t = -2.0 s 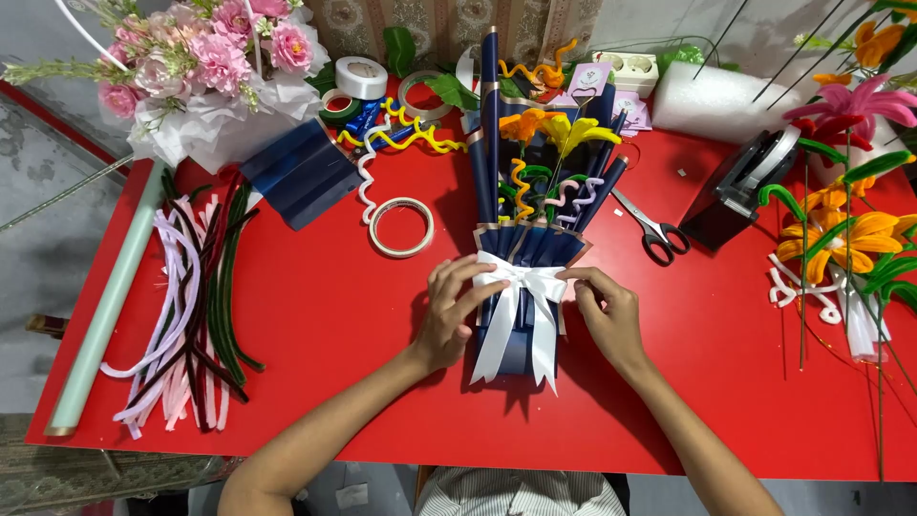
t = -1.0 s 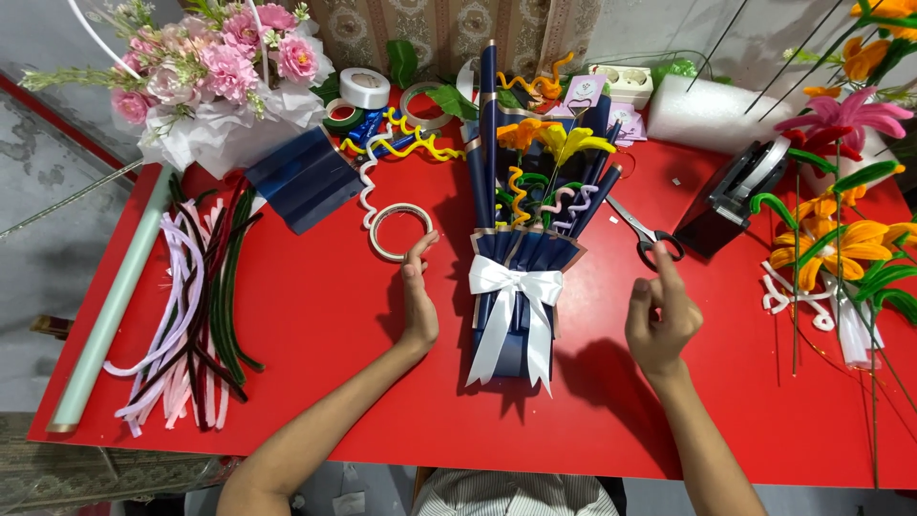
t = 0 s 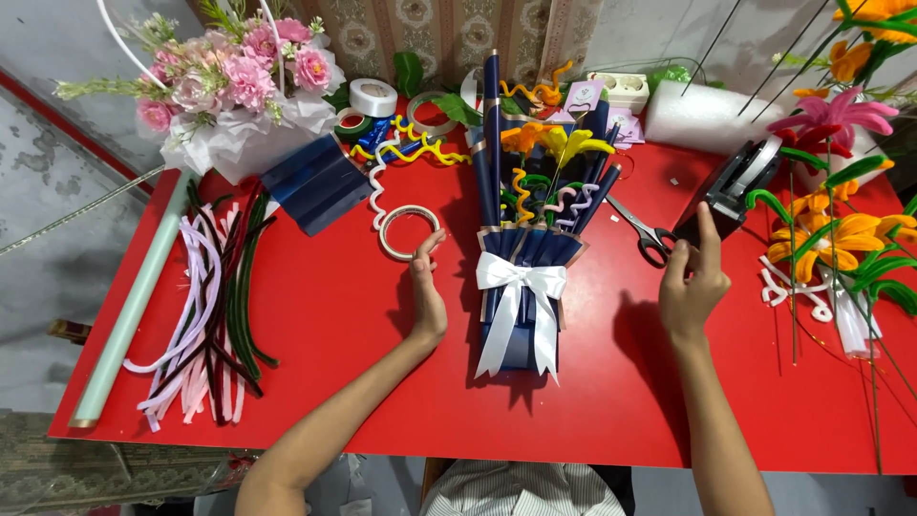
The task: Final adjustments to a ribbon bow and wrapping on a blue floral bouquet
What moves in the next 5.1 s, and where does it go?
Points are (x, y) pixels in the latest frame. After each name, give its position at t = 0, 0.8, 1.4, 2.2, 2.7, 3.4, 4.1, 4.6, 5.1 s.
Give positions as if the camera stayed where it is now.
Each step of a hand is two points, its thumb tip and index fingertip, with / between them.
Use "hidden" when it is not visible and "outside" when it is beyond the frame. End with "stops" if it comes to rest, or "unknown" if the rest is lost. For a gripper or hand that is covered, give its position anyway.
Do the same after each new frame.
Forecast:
left hand: (416, 258)/(442, 228) (418, 256)/(444, 225) (418, 255)/(446, 227) (416, 250)/(448, 226) (420, 249)/(450, 225) (420, 249)/(449, 225) (420, 251)/(451, 227) (422, 256)/(452, 231) (479, 327)/(514, 274)
right hand: (685, 245)/(702, 205) (622, 257)/(615, 231) (624, 256)/(621, 221) (607, 261)/(595, 248) (608, 221)/(603, 204) (621, 211)/(626, 211) (631, 217)/(620, 208) (614, 211)/(613, 208) (569, 297)/(551, 277)

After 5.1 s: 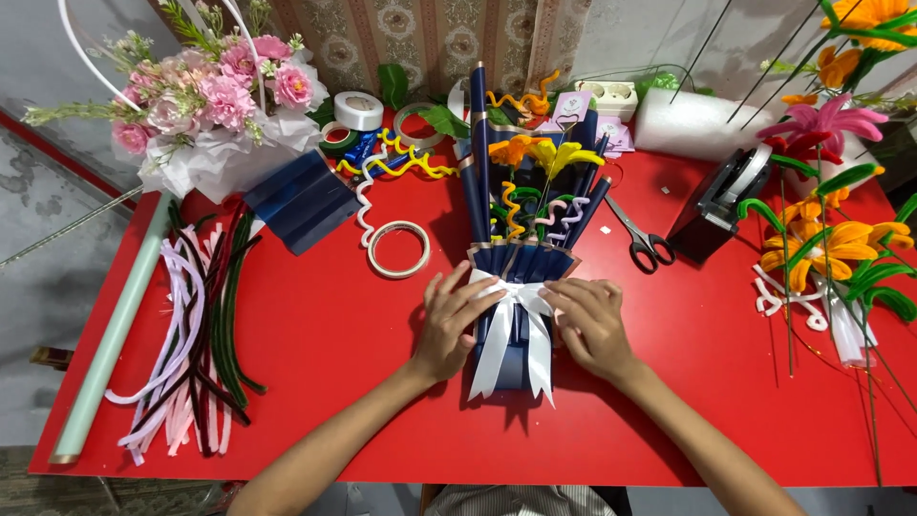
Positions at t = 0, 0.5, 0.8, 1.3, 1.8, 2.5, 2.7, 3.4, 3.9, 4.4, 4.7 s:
left hand: (469, 351)/(505, 293) (485, 360)/(512, 299) (487, 361)/(513, 296) (489, 363)/(514, 297) (465, 341)/(497, 284) (470, 346)/(499, 289) (482, 363)/(510, 300) (501, 401)/(538, 334) (503, 402)/(534, 333) stops
right hand: (562, 315)/(542, 295) (559, 317)/(545, 293) (555, 323)/(539, 303) (573, 315)/(554, 287) (587, 298)/(575, 305) (554, 374)/(554, 395) (542, 378)/(538, 398) (533, 382)/(526, 399) (570, 336)/(562, 359) (551, 303)/(556, 318) (549, 304)/(555, 316)

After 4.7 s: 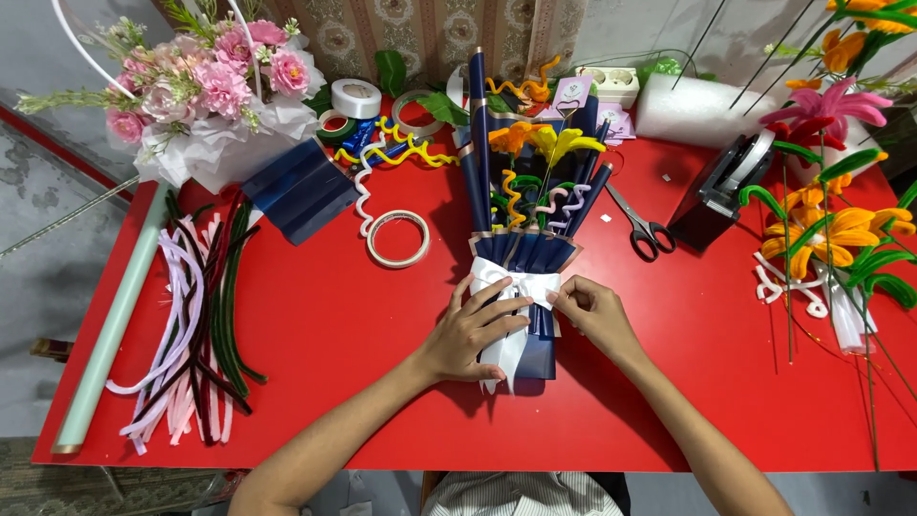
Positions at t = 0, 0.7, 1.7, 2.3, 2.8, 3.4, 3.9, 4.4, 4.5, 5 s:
left hand: (507, 390)/(529, 324) (507, 389)/(530, 319) (503, 388)/(528, 315) (496, 390)/(529, 315) (460, 307)/(489, 276) (470, 289)/(484, 276) (497, 322)/(502, 312) (502, 332)/(507, 315) (501, 331)/(507, 312) (483, 336)/(513, 321)
right hand: (550, 294)/(556, 306) (554, 296)/(558, 301) (556, 295)/(560, 298) (559, 291)/(560, 297) (570, 285)/(569, 293) (564, 311)/(560, 289) (545, 332)/(532, 310) (543, 336)/(531, 311) (543, 337)/(531, 310) (540, 356)/(523, 333)

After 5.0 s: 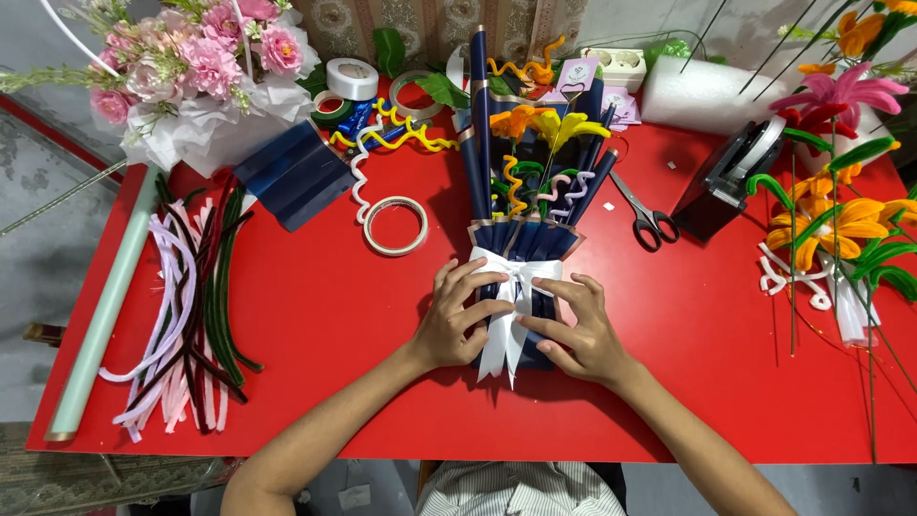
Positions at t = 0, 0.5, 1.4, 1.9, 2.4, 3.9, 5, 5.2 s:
left hand: (481, 325)/(512, 310) (492, 331)/(510, 315) (512, 402)/(525, 329) (446, 396)/(490, 296) (463, 400)/(511, 329) (480, 332)/(506, 304) (502, 356)/(522, 310) (505, 358)/(523, 309)
right hand: (539, 346)/(521, 322) (533, 362)/(517, 342) (556, 372)/(532, 336) (562, 367)/(539, 332) (560, 368)/(538, 333) (560, 352)/(535, 318) (549, 277)/(555, 279) (552, 275)/(556, 278)

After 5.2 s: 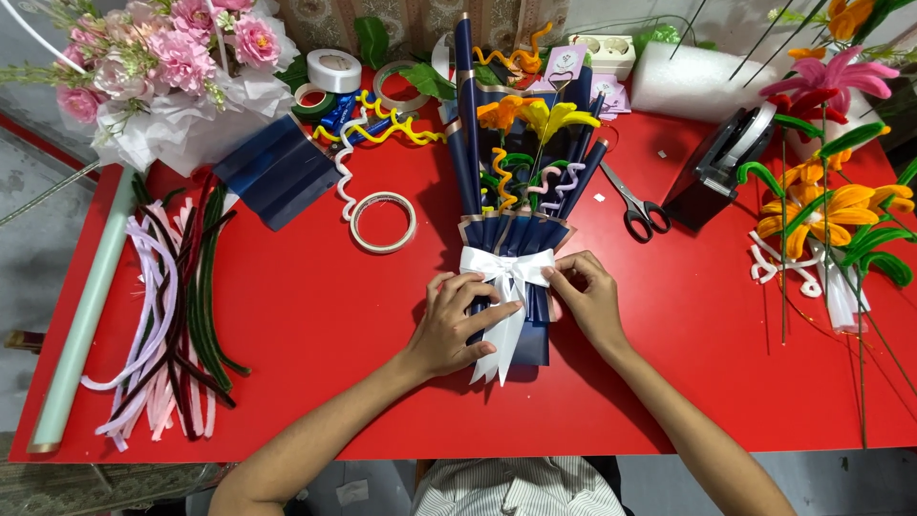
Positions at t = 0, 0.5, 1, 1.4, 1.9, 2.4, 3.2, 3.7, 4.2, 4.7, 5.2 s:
left hand: (498, 356)/(515, 306) (495, 354)/(515, 301) (448, 269)/(451, 257) (451, 269)/(454, 257) (446, 267)/(451, 254) (450, 269)/(454, 257) (456, 270)/(456, 265) stops
right hand: (544, 270)/(548, 273) (545, 271)/(549, 271) (556, 264)/(552, 272) (561, 261)/(552, 273) (559, 264)/(551, 278) (558, 264)/(551, 280) (561, 264)/(554, 279) (549, 270)/(548, 276) stops

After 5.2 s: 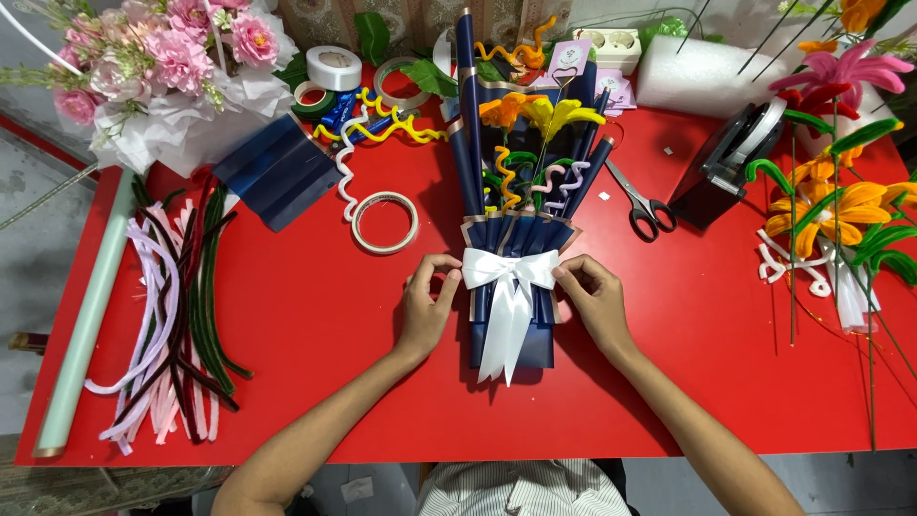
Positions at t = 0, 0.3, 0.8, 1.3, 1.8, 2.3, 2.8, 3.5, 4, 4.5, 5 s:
left hand: (455, 271)/(458, 269) (453, 271)/(453, 264) (488, 329)/(503, 299) (489, 339)/(508, 302) (498, 371)/(521, 311) (498, 376)/(519, 315) stops
right hand: (553, 268)/(550, 277) (576, 261)/(568, 264) (544, 317)/(535, 302) (546, 319)/(533, 300) (550, 317)/(535, 297) (549, 316)/(533, 299) (568, 272)/(570, 281) (552, 269)/(558, 276) (551, 269)/(555, 273) (565, 264)/(566, 264) (554, 299)/(530, 287)

